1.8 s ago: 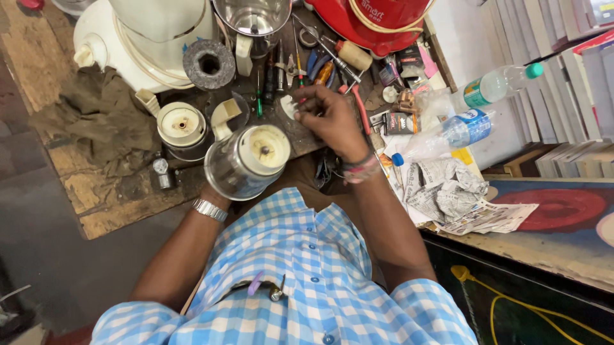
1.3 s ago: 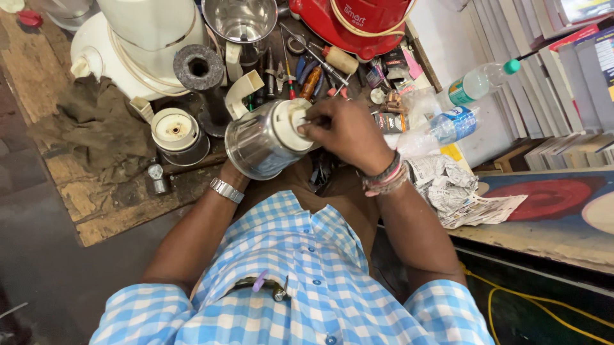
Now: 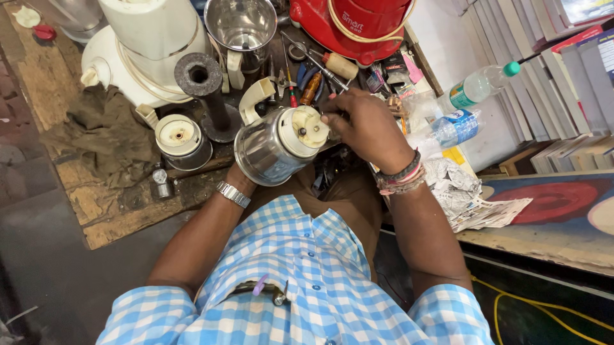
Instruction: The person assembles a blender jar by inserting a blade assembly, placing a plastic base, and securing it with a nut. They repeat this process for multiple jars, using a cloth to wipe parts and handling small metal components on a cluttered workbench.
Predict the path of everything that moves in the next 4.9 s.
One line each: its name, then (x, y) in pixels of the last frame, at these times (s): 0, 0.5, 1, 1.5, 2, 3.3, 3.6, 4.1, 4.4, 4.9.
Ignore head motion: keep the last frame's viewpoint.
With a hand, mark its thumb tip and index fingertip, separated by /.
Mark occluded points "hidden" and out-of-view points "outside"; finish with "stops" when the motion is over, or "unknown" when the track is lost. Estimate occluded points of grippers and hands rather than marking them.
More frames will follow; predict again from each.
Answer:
steel blender jar with cream base and handle: (278, 145) (276, 143) (277, 143) (278, 140) (280, 141) (281, 145) (277, 140) (278, 139) (271, 138) (265, 138)
small white plastic coupler: (313, 128) (309, 121) (306, 121) (303, 120) (308, 122) (307, 127) (307, 125) (304, 124) (298, 121) (293, 120)
left hand: (298, 154)/(294, 119) (300, 149)/(303, 117) (299, 145)/(304, 116) (292, 142)/(293, 111) (289, 139)/(294, 111) (285, 134)/(295, 117) (294, 142)/(294, 111) (299, 142)/(299, 109) (297, 143)/(298, 110) (295, 146)/(293, 111)
right hand: (323, 123)/(326, 110) (315, 131)/(318, 117) (310, 137)/(310, 113) (309, 126)/(311, 116) (306, 128)/(317, 119) (314, 128)/(325, 110) (304, 128)/(327, 110) (314, 119)/(307, 114) (305, 132)/(311, 116) (299, 128)/(305, 112)

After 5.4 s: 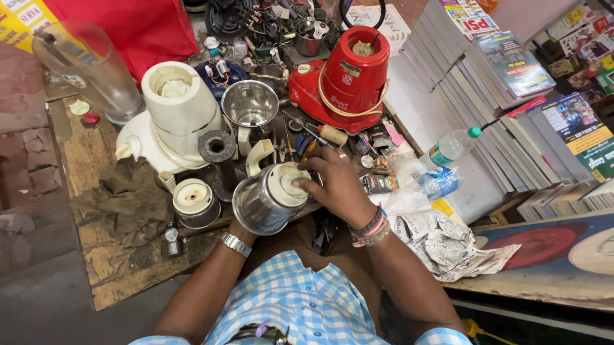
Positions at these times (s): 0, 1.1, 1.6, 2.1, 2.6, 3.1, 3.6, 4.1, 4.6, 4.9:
steel blender jar with cream base and handle: (270, 197) (280, 201) (281, 195) (281, 195) (274, 203) (270, 210) (270, 206) (271, 204) stops
small white plastic coupler: (293, 181) (313, 186) (306, 176) (306, 174) (299, 183) (304, 189) (307, 190) hidden hidden hidden
left hand: (275, 188)/(289, 172) (297, 210)/(297, 180) (298, 204)/(303, 177) (299, 202)/(304, 176) (288, 207)/(296, 183) (291, 213)/(293, 184) (290, 203)/(291, 176) unknown
right hand: (299, 187)/(300, 170) (316, 209)/(297, 171) (296, 206)/(308, 145) (296, 199)/(317, 144) (301, 201)/(302, 165) (302, 199)/(304, 185) (302, 187)/(311, 187) (294, 214)/(304, 183) (296, 214)/(306, 183) (296, 213)/(294, 166)

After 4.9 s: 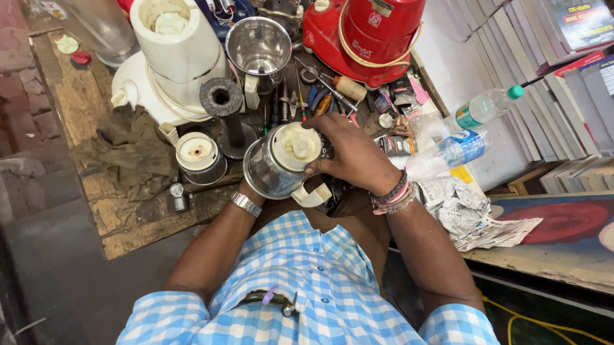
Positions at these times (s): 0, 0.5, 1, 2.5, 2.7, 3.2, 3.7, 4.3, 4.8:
small white plastic coupler: hidden (310, 147) (326, 119) (290, 154) (290, 154) (290, 154) (290, 154) hidden hidden
small metal washer: (293, 127) (293, 127) (293, 127) (293, 127) (293, 127) (293, 127) (295, 132) (297, 139) (297, 144)
right hand: (307, 175)/(307, 124) (310, 158)/(307, 135) (321, 129)/(331, 113) (323, 139)/(317, 136) (324, 135)/(322, 130) (326, 140)/(322, 134) (296, 129)/(297, 123) (306, 142)/(301, 132) (307, 150)/(300, 139)

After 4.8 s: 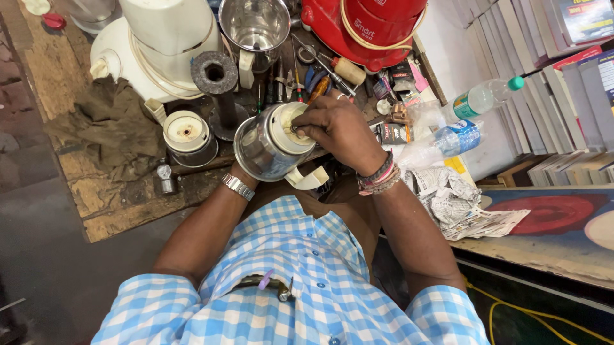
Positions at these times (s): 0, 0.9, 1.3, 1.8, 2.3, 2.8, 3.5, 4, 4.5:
steel blender jar with cream base and handle: (273, 142) (272, 142) (249, 151) (250, 147) (266, 138) (272, 136) stops
small white plastic coupler: hidden hidden hidden (304, 103) (300, 108) (298, 118) stops
small metal washer: (294, 127) (289, 128) (264, 137) (263, 133) (284, 122) hidden hidden hidden hidden
left hand: (285, 137)/(296, 108) (289, 139)/(297, 110) (261, 137)/(261, 118) (271, 140)/(272, 113) (287, 137)/(290, 108) (298, 141)/(299, 108) (299, 141)/(301, 107) (287, 133)/(297, 111) (299, 137)/(300, 110)
right hand: (304, 134)/(297, 123) (317, 111)/(316, 96) (276, 137)/(275, 129) (298, 106)/(310, 98) (307, 127)/(298, 95) (309, 129)/(297, 113) (308, 131)/(300, 112) (306, 132)/(305, 118) (329, 112)/(308, 97)

